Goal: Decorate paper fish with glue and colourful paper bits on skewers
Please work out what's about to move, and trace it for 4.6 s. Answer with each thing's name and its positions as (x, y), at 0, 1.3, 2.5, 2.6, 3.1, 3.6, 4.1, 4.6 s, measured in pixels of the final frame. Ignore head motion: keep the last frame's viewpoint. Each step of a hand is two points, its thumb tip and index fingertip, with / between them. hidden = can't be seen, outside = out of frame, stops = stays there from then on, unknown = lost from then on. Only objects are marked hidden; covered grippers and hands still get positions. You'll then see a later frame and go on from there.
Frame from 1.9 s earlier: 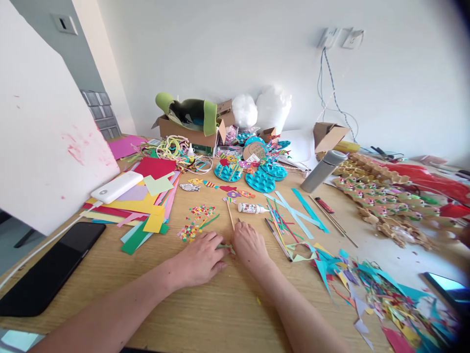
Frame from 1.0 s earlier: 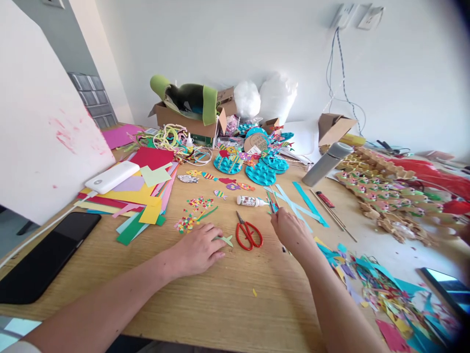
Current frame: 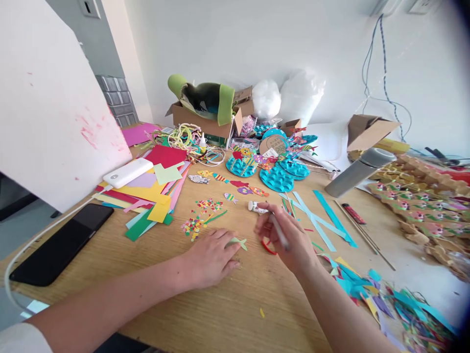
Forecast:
light green paper fish: (237, 241) (230, 227) stops
clear pen with black tip: (278, 229) (251, 250) (266, 224) (255, 217) (253, 218) (251, 218) (250, 218) (254, 219)
left hand: (238, 264)/(241, 248) (226, 237)/(226, 236) (229, 249)/(227, 243) (229, 249)/(226, 243) (228, 249)/(228, 239) stops
right hand: (278, 206)/(257, 206) (244, 238)/(235, 232) (249, 216)/(239, 223) (242, 211)/(236, 219) (233, 218)/(237, 220) stops

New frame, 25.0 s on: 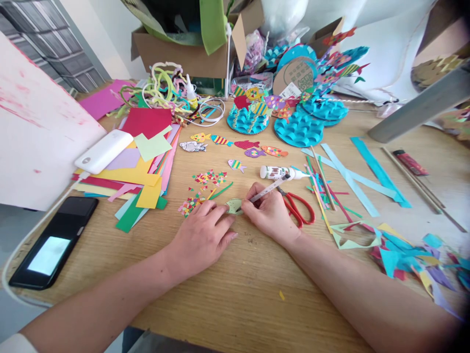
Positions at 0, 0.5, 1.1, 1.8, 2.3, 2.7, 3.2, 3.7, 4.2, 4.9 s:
clear pen with black tip: (263, 193) (262, 193) (263, 193) (274, 190) (269, 189) stops
left hand: (235, 232)/(237, 220) (235, 232)/(237, 220) (235, 232)/(236, 220) (235, 232)/(236, 220) (238, 236)/(235, 218) (243, 247)/(242, 213) stops
right hand: (242, 204)/(248, 206) (242, 204)/(249, 206) (242, 204)/(248, 206) (247, 196)/(253, 197) stops

